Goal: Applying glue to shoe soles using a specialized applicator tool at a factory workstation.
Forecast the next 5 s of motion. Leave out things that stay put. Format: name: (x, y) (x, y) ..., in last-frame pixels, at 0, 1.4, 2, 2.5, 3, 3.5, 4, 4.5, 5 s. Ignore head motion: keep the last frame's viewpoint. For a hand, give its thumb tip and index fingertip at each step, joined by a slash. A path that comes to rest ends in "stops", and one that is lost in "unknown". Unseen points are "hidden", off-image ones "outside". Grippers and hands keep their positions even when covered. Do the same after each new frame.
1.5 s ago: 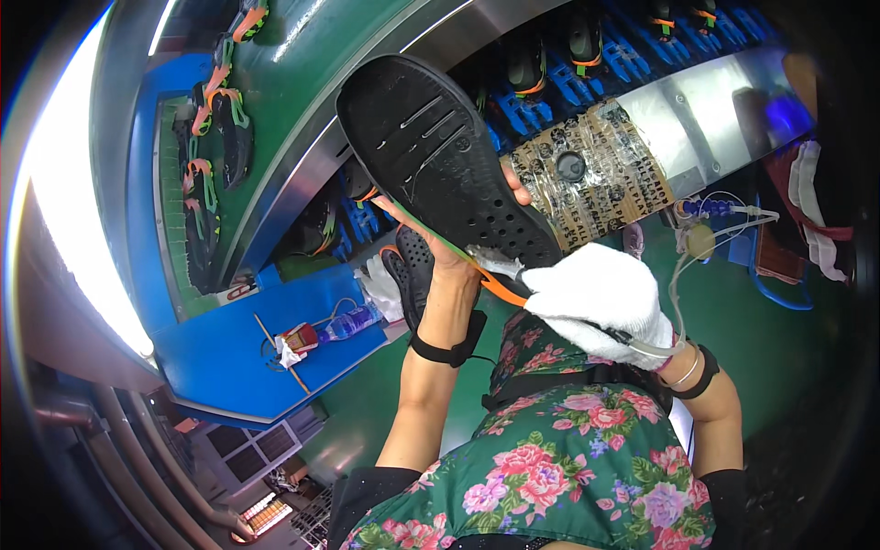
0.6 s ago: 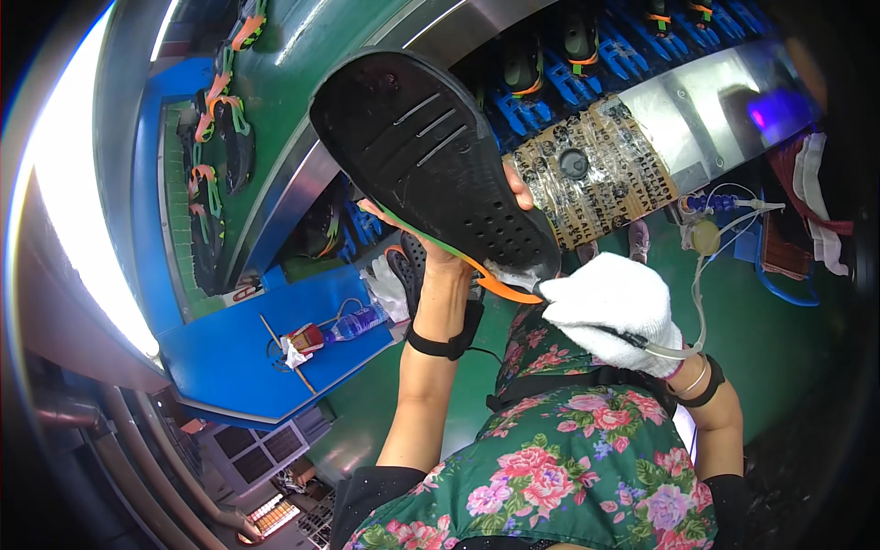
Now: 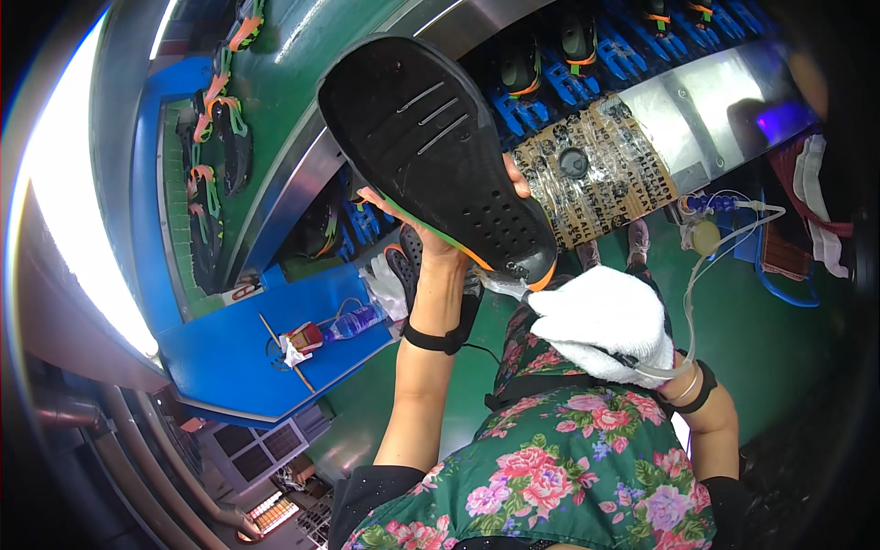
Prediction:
black shoe sole with orange and green trim: (437, 165) (487, 172) (552, 194) (547, 202) (542, 205) (550, 203) (540, 210) (514, 190) (483, 177)
glue applicator brush with feed tube: (547, 305) (561, 312) (548, 320) (595, 215) (582, 238) (557, 168) (543, 176) (535, 238) (538, 220)
left hand: (349, 206)/(487, 154) (383, 166)/(527, 134) (484, 145)/(562, 158) (512, 181)/(555, 179) (460, 211)/(518, 186) (497, 214)/(571, 188) (496, 223)/(557, 194) (468, 210)/(545, 181) (441, 193)/(531, 143)
right hand: (556, 334)/(539, 327) (578, 336)/(566, 324) (565, 339)/(540, 337) (602, 233)/(596, 218) (596, 253)/(589, 248) (593, 233)/(567, 197) (566, 256)/(539, 222) (553, 260)/(542, 246) (559, 272)/(539, 250)

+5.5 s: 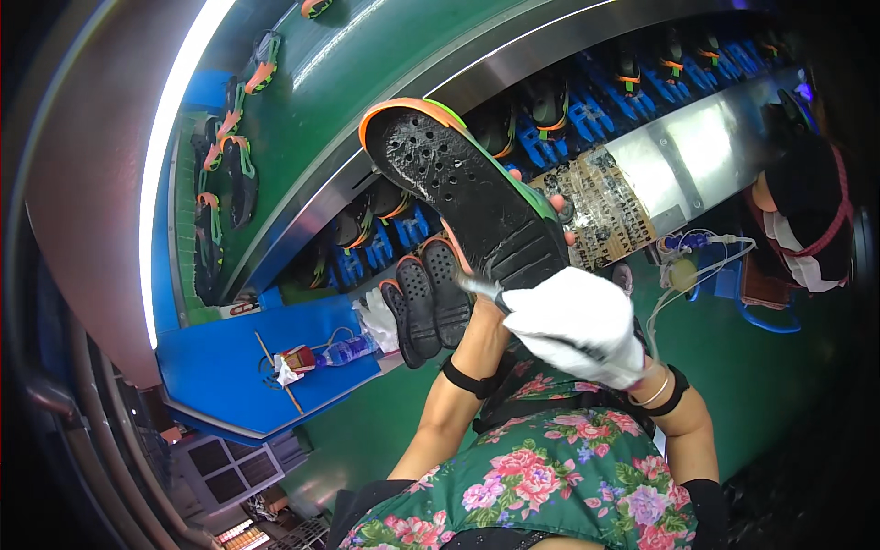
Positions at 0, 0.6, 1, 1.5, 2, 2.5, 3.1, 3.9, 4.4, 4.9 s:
black shoe sole with orange and green trim: (474, 203) (465, 191) (496, 177) (519, 182) (566, 193) (561, 187) (559, 228) hidden hidden hidden
glue applicator brush with feed tube: (516, 305) (545, 289) (552, 304) (565, 311) (549, 305) (529, 341) (602, 146) (569, 249) (600, 232) (622, 222)
left hand: (443, 214)/(519, 172) (423, 216)/(497, 156) (442, 197)/(526, 157) (449, 198)/(541, 165) (484, 193)/(549, 190) (479, 196)/(531, 191) (515, 218)/(574, 220) (246, 205)/(280, 152) (260, 206)/(224, 226) (302, 145)/(242, 169)
right hand: (533, 325)/(521, 312) (558, 316)/(549, 299) (567, 319)/(567, 311) (575, 326)/(578, 320) (570, 338)/(549, 331) (552, 355)/(541, 347) (617, 193)/(602, 170) (587, 252)/(578, 231) (613, 235)/(606, 218) (628, 225)/(619, 207)

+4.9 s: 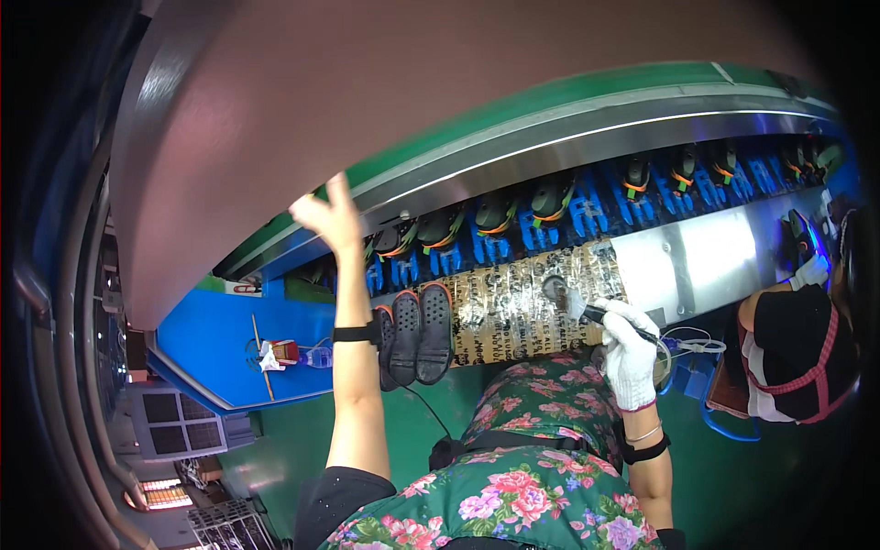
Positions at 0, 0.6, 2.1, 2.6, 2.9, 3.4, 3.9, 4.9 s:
black shoe sole with orange and green trim: hidden hidden (506, 362) (499, 323) (517, 330) (510, 314) (500, 312) (489, 300)
glue applicator brush with feed tube: (602, 316) (634, 318) (502, 326) (506, 310) (523, 287) (488, 329) (493, 325) (491, 357)
left hand: (345, 170)/(284, 172) (593, 74)/(560, 35) (466, 326)/(533, 351) (439, 307)/(512, 307) (458, 323)/(535, 310) (444, 320)/(502, 309) (461, 311)/(512, 301) (433, 297)/(522, 308)
right hand: (607, 320)/(604, 303) (642, 325)/(643, 310) (516, 335)/(511, 310) (519, 331)/(516, 310) (518, 343)/(499, 311) (494, 370)/(479, 344) (502, 367)/(495, 336) (503, 381)/(494, 363)

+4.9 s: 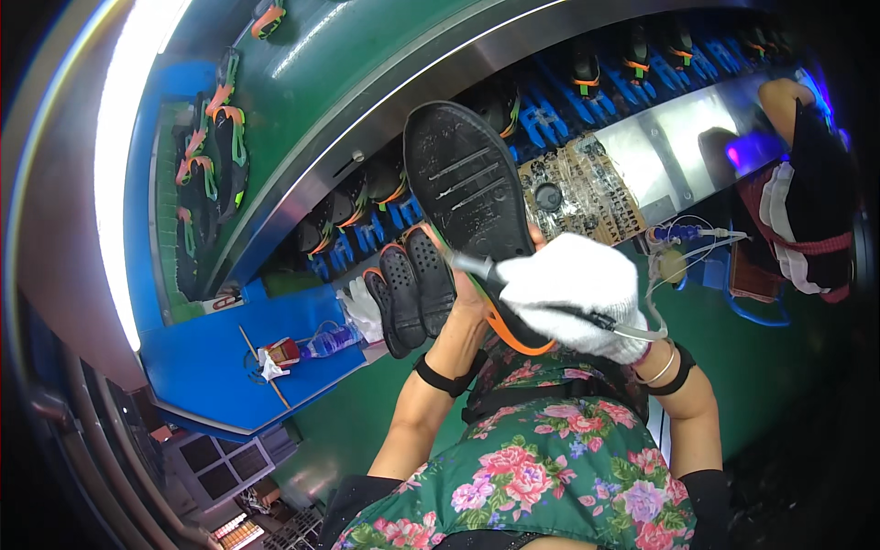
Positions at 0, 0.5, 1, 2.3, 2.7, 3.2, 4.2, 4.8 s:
black shoe sole with orange and green trim: (478, 220) (456, 203) (443, 202) (453, 174) (468, 169) (465, 162) (551, 199) (539, 209)
glue applicator brush with feed tube: (502, 279) (510, 286) (517, 302) (549, 301) (543, 297) (558, 288) (541, 298) (560, 289)
left hand: (414, 234)/(519, 219) (394, 231)/(511, 212) (382, 230)/(488, 194) (366, 221)/(509, 183) (381, 197)/(504, 149) (380, 194)/(516, 159) (476, 161)/(547, 183) (481, 167)/(553, 195)
right hand: (525, 306)/(508, 285) (524, 318)/(502, 307) (536, 323)/(528, 310) (563, 324)/(558, 307) (555, 328)/(550, 317) (568, 309)/(566, 298) (556, 328)/(530, 318) (575, 295)/(567, 282)

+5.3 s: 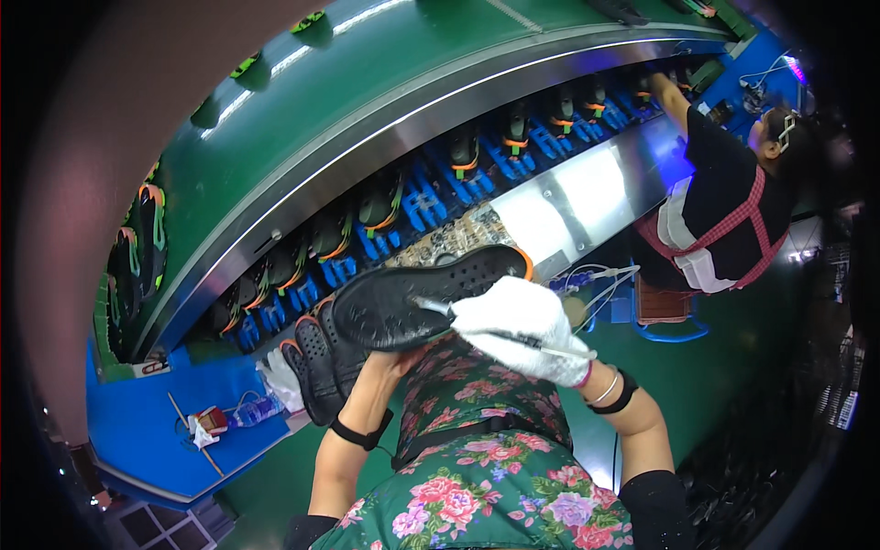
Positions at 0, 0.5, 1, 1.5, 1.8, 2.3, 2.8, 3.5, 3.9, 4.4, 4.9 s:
black shoe sole with orange and green trim: (429, 296) (437, 276) (443, 278) (423, 261) (403, 252) (384, 240) (382, 234) (423, 228) (437, 232) (476, 238) (464, 231)
glue applicator brush with feed tube: (465, 315) (473, 273) (454, 260) (441, 286) (442, 287) (435, 318) (439, 332) (465, 346) (461, 351) (466, 378) (451, 341)
left hand: (394, 300)/(428, 294) (389, 292)/(455, 267) (401, 300)/(461, 279) (381, 278)/(448, 257) (360, 268)/(441, 229) (345, 252)/(433, 213) (342, 251)/(415, 206) (363, 243)/(446, 217) (375, 241)/(455, 221) (404, 241)/(463, 236) (394, 237)/(452, 232)
right hand: (474, 335)/(465, 318) (489, 305)/(475, 285) (468, 313)/(452, 282) (457, 318)/(441, 303) (455, 322)/(442, 305) (455, 345)/(442, 330) (458, 354)/(443, 346) (482, 361)/(475, 348) (482, 371)/(471, 362) (493, 390)/(472, 383) (471, 363)/(460, 352)

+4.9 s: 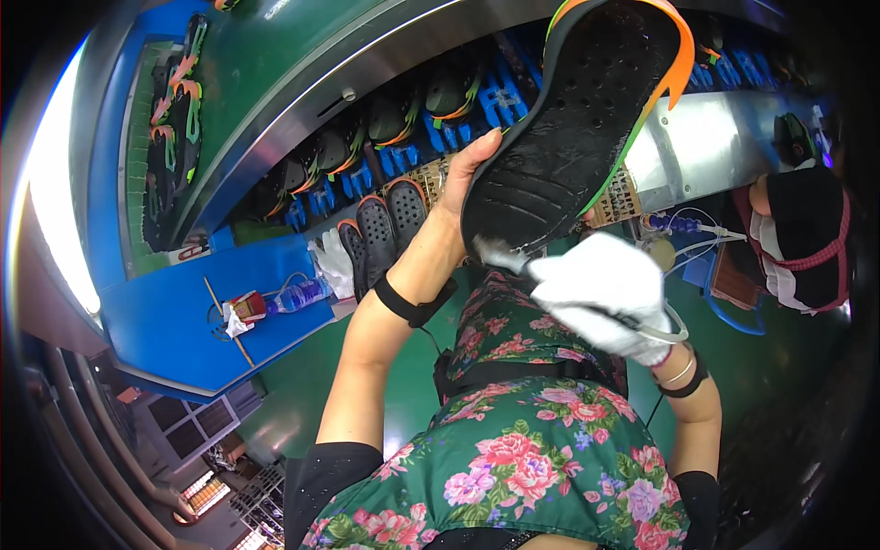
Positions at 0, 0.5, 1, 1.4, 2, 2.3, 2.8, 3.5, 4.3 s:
black shoe sole with orange and green trim: (577, 137) (553, 170) (493, 162) (235, 143) hidden hidden hidden hidden hidden
black shoe sole with orange and green trim: hidden hidden hidden hidden hidden hidden outside (473, 281) (503, 237)
glue applicator brush with feed tube: (542, 275) (591, 215) (542, 313) (565, 228) (598, 227) (634, 230) (640, 211) (499, 254) (508, 174)
left hand: (489, 125)/(559, 134) (488, 153)/(562, 162) (420, 174)/(507, 161) (178, 153)/(227, 84) outside outside (311, 38)/(308, 24) (416, 184)/(454, 189) (423, 228)/(515, 197)
right hand: (558, 307)/(551, 293) (605, 231)/(603, 215) (557, 317)/(546, 297) (580, 241)/(577, 222) (607, 232)/(604, 214) (640, 236)/(640, 219) (642, 216)/(637, 201) (506, 273)/(498, 242) (519, 238)/(491, 200)

